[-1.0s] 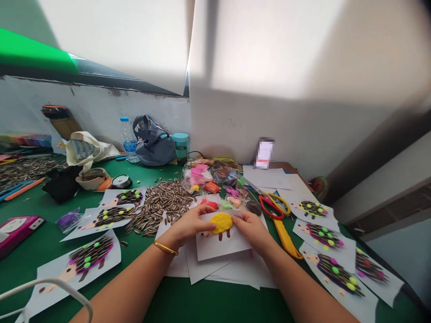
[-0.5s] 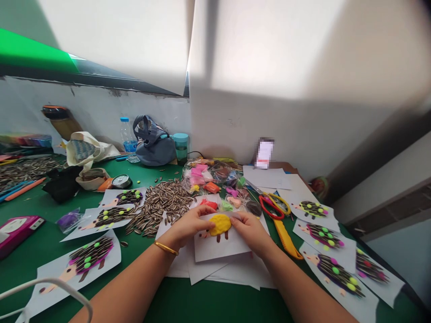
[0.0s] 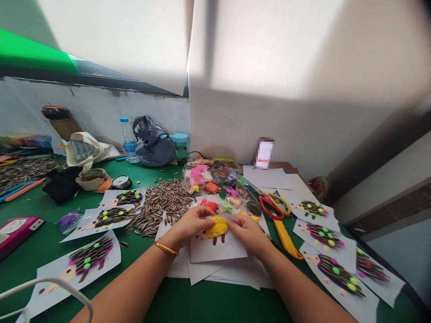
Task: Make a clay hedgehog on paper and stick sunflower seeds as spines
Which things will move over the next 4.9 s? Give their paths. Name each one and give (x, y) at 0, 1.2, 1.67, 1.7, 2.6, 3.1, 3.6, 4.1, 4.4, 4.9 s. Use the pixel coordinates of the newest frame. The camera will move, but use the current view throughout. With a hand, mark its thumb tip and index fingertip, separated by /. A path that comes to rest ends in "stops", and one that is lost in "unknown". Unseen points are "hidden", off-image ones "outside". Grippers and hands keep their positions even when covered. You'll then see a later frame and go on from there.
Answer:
paper card with yellow clay hedgehog: (218, 237) (217, 248) (217, 245) stops
left hand: (219, 223)/(216, 218) (209, 229)/(207, 227) (209, 227)/(208, 226) (208, 226)/(208, 226) (207, 211)/(208, 213) (208, 210)/(207, 214) (221, 219)/(223, 221) (219, 222)/(219, 229) (216, 222)/(219, 227) (217, 218)/(219, 225)
right hand: (225, 221)/(222, 227) (216, 240)/(217, 213) (225, 226)/(224, 219) (227, 225)/(225, 222) (231, 223)/(224, 220) (230, 223)/(223, 221) (227, 220)/(224, 222) (224, 223)/(220, 222) (222, 222)/(221, 223) (224, 219)/(219, 220)

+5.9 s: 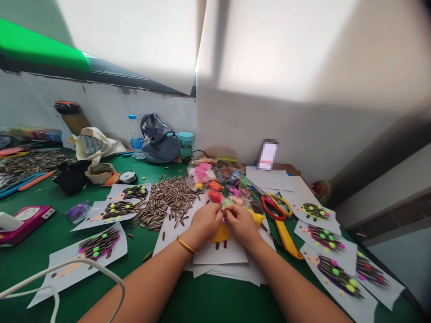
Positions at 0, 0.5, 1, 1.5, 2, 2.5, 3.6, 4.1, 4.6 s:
sunflower seed: hidden (224, 208) (225, 209) (226, 210) (225, 208) (227, 212) (223, 223) (221, 229) (221, 229)
left hand: (220, 211)/(220, 218) (220, 210)/(226, 208) (224, 212)/(226, 215) (223, 211)/(226, 213) (222, 211)/(222, 215) (217, 208)/(218, 211) (208, 222)/(211, 224) (212, 221)/(215, 220) (212, 223)/(214, 221)
right hand: (227, 211)/(224, 213) (228, 210)/(224, 212) (227, 209)/(225, 215) (227, 210)/(226, 215) (226, 209)/(226, 213) (228, 210)/(228, 215) (230, 224)/(222, 223) (226, 228)/(219, 228) (224, 228)/(218, 229)

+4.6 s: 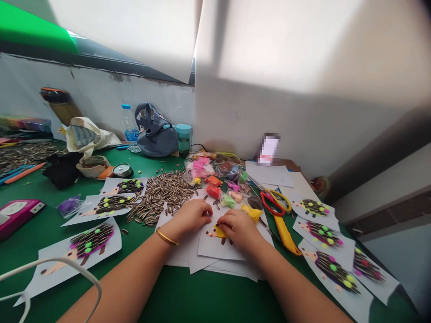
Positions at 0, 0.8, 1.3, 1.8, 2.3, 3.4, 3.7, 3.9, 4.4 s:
bag of light green clay: (228, 202) (228, 202) (228, 202) (228, 202) (228, 202) (228, 197) (231, 192) stops
left hand: (209, 218)/(211, 217) (209, 219)/(211, 217) (210, 219)/(211, 217) (209, 220)/(211, 217) (209, 219)/(211, 217) (212, 206)/(214, 208) (212, 205)/(216, 203) (211, 203)/(218, 199) (217, 195)/(217, 199)
right hand: (222, 224)/(216, 225) (220, 225)/(216, 226) (224, 225)/(218, 226) (221, 227)/(217, 229) (222, 227)/(216, 228) (234, 215)/(223, 207) (235, 214)/(226, 200) stops

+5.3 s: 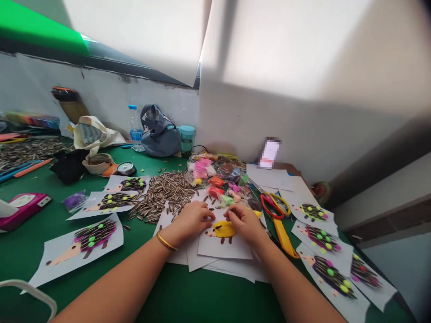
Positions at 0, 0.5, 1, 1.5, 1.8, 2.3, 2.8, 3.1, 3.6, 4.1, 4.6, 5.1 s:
sunflower seed: (226, 215) (221, 218) (219, 217) (218, 223) stops
sunflower seed: hidden hidden hidden hidden hidden hidden hidden hidden hidden (220, 213) (221, 223) (221, 224)
left hand: (211, 224)/(214, 220) (221, 220)/(219, 220) (217, 217)/(216, 221) (207, 220)/(214, 223) (204, 221)/(216, 223) (206, 227)/(217, 229) (208, 227)/(216, 230) (206, 226)/(215, 228) (211, 210)/(212, 211) (216, 215)/(218, 213) (208, 214)/(212, 216) (208, 214)/(212, 216)
right hand: (229, 212)/(227, 216) (225, 219)/(223, 223) (223, 215)/(222, 219) (221, 218)/(217, 222) (221, 219)/(218, 223) (222, 220)/(217, 223) (221, 220)/(217, 224) (221, 219)/(217, 223) (225, 213)/(221, 214) (225, 215)/(222, 215) (224, 220)/(221, 224) (223, 222)/(221, 225)

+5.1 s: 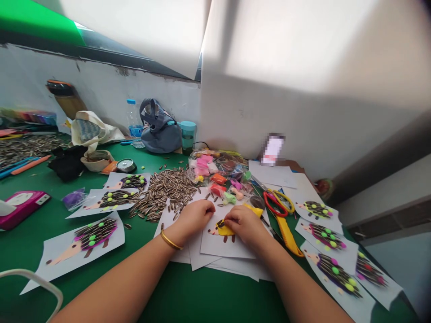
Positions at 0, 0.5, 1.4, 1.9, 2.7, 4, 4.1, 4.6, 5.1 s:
sunflower seed: hidden hidden (213, 197) (222, 206) (228, 213) (221, 223) stops
left hand: (210, 212)/(215, 214) (210, 212)/(214, 214) (215, 207)/(215, 210) (221, 208)/(224, 205) (212, 217)/(215, 215) (209, 219)/(220, 223) (209, 219)/(219, 223) (211, 218)/(219, 221) (195, 197)/(204, 193)
right hand: (226, 220)/(223, 223) (225, 221)/(223, 224) (231, 211)/(226, 212) (225, 215)/(221, 208) (232, 213)/(230, 216) (225, 219)/(222, 222) (225, 219)/(222, 222) (227, 217)/(221, 218) (230, 215)/(224, 216)

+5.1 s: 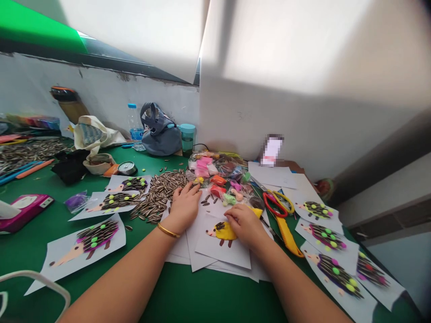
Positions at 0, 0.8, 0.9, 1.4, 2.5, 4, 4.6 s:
sunflower seed: hidden hidden hidden (222, 209) (227, 216) (217, 224) (216, 225)
left hand: (195, 199)/(204, 195) (206, 203)/(207, 206) (206, 203)/(207, 206) (216, 208)/(220, 208) (208, 214)/(209, 216) stops
right hand: (229, 216)/(223, 217) (230, 216)/(224, 217) (229, 216)/(223, 217) (228, 214)/(224, 210) (230, 216)/(229, 216) (220, 225)/(219, 230) (221, 226)/(221, 232)

